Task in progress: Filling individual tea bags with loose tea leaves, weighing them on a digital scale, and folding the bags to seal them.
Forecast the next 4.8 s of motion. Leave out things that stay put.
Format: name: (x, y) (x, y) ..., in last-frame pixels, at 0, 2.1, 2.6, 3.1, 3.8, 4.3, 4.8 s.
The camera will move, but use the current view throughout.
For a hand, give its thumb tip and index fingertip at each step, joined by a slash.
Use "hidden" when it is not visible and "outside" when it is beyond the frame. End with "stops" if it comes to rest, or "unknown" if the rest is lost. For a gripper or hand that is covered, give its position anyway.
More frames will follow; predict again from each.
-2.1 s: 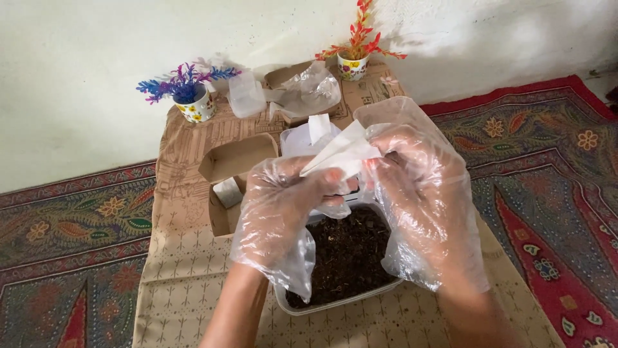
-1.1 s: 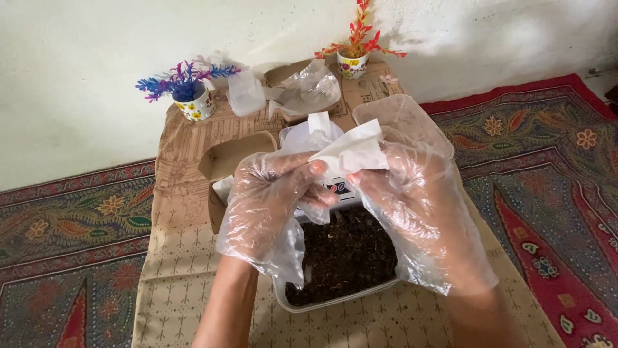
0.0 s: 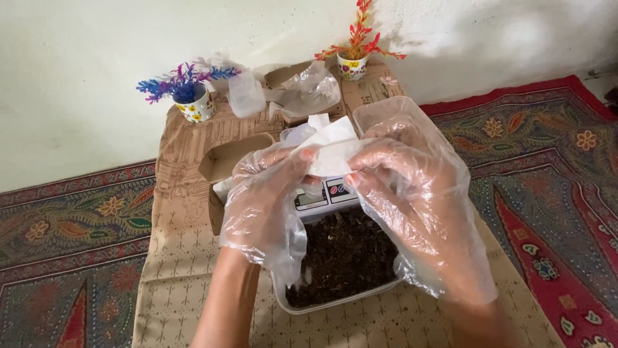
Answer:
white paper tea bag: (331, 149) (283, 127) (277, 153) (320, 203) (326, 223) (322, 225) (318, 226)
left hand: (307, 222)/(312, 150) (255, 135)/(265, 132) (270, 181)/(279, 173) (274, 298)/(295, 211) (315, 269)/(316, 223) (276, 316)/(309, 218) (272, 262)/(289, 238)
right hand: (348, 175)/(350, 170) (304, 248)/(303, 251) (306, 236)/(301, 226) (350, 208)/(339, 193) (336, 220)/(328, 216) (337, 222)/(317, 220) (355, 233)/(352, 226)

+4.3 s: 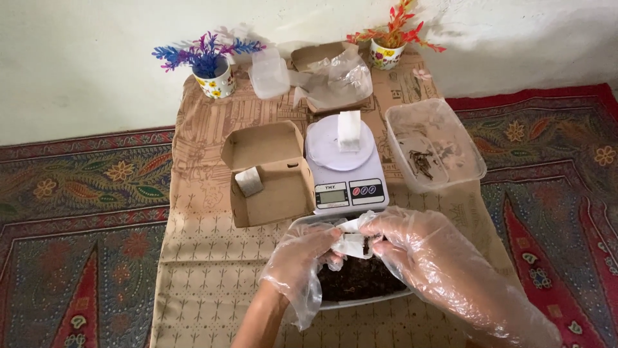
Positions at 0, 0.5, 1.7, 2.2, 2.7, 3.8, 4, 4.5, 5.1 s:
white paper tea bag: (351, 240) (346, 240) (328, 216) (351, 235) (351, 241) (357, 248) stops
left hand: (300, 322)/(339, 232) (299, 270)/(316, 248) (311, 212)/(318, 211) (333, 231)/(341, 244) (306, 275)/(331, 234) (339, 237)/(340, 247) (342, 238)/(348, 242) (337, 235)/(343, 240) (346, 238)/(351, 242)
right hand: (371, 246)/(351, 239) (378, 245)/(374, 237) (339, 261)/(327, 252) (384, 242)/(368, 219) (376, 246)/(364, 245) (384, 245)/(389, 262) (389, 258)/(375, 267) (407, 262)/(400, 256) (389, 269)/(369, 250)

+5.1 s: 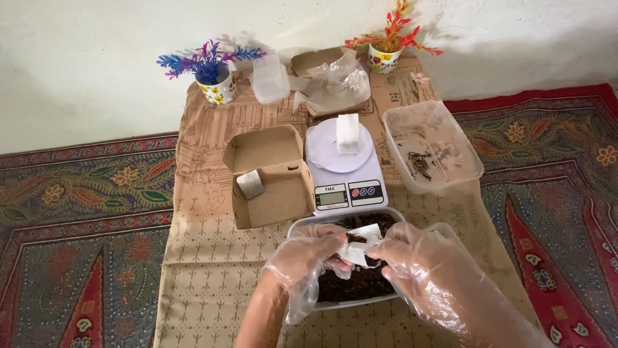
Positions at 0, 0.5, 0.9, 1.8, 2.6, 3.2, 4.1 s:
white paper tea bag: (360, 246) (362, 247) (361, 253) (361, 264) (364, 265) (357, 263) (341, 254)
left hand: (347, 237)/(352, 242) (349, 246)/(358, 244) (343, 246)/(353, 244) (329, 254)/(328, 252) (339, 258)/(348, 257) (331, 249)/(335, 239) (328, 268)/(333, 215)
right hand: (390, 269)/(370, 250) (385, 267)/(391, 270) (370, 288)/(364, 251) (394, 255)/(395, 262) (399, 257)/(404, 272) (438, 260)/(427, 282) (391, 296)/(376, 291)

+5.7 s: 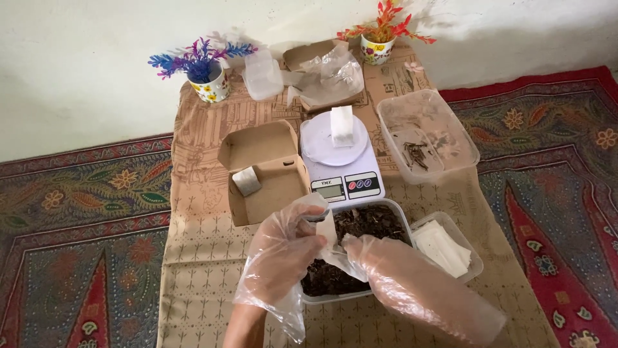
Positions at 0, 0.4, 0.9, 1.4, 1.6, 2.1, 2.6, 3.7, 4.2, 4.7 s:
white paper tea bag: (327, 238) (339, 237) (350, 249) (342, 233) (348, 222) (351, 225) (352, 238) (339, 232) (337, 230) (335, 225)
left hand: (321, 241)/(327, 215) (335, 238)/(346, 227) (360, 235)/(359, 220) (340, 230)/(338, 218) (349, 232)/(345, 213) (349, 224)/(352, 225) (321, 237)/(332, 225) (331, 242)/(340, 252) (346, 240)/(351, 230) (338, 237)/(342, 223)
right hand: (349, 242)/(367, 252) (355, 246)/(349, 248) (361, 226)/(349, 223) (341, 253)/(332, 243) (351, 249)/(342, 232) (341, 237)/(341, 235) (358, 243)/(346, 239) (344, 241)/(327, 229) (339, 242)/(329, 227) (339, 246)/(331, 225)

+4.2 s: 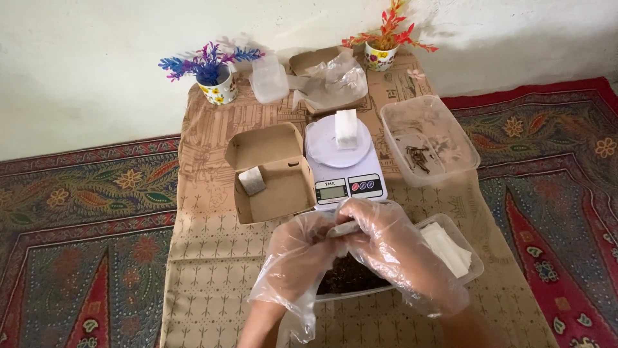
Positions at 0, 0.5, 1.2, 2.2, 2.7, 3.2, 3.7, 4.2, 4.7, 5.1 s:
white paper tea bag: (343, 229) (340, 224) (333, 227) (343, 229) (360, 221) (359, 225) (351, 236) (351, 251) (353, 243) (356, 247)
left hand: (351, 239)/(356, 230) (343, 236)/(347, 223) (352, 234)/(357, 235) (349, 249)/(356, 232) (347, 255)/(362, 234) (344, 267)/(351, 224) (348, 266)/(355, 232) (353, 270)/(362, 233) (352, 272)/(360, 237) (359, 271)/(368, 231)
right hand: (344, 241)/(335, 226) (343, 246)/(335, 225) (345, 234)/(345, 228) (362, 220)/(360, 213) (370, 219)/(368, 223) (367, 226)/(366, 231) (364, 236)/(358, 244) (355, 247)/(360, 255) (348, 246)/(357, 255) (362, 235)/(367, 242)

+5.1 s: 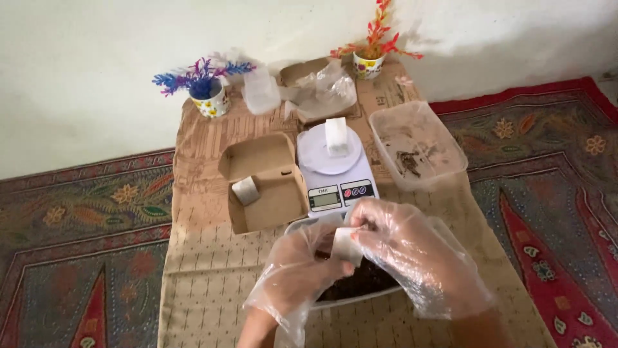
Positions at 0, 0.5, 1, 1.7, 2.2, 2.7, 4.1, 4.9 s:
white paper tea bag: (347, 246) (341, 214) (342, 218) (336, 222) (331, 222) (323, 210) (347, 233) (354, 218)
left hand: (351, 269)/(359, 229) (338, 225)/(346, 221) (333, 221)/(339, 226) (329, 218)/(335, 210) (321, 216)/(330, 218) (315, 214)/(325, 208) (311, 216)/(317, 213) (308, 215)/(315, 213)
right hand: (352, 233)/(357, 240) (342, 236)/(350, 220) (369, 208)/(340, 210) (342, 247)/(331, 241) (331, 252)/(348, 247) (333, 227)/(324, 210) (353, 226)/(359, 234) (376, 213)/(361, 206)

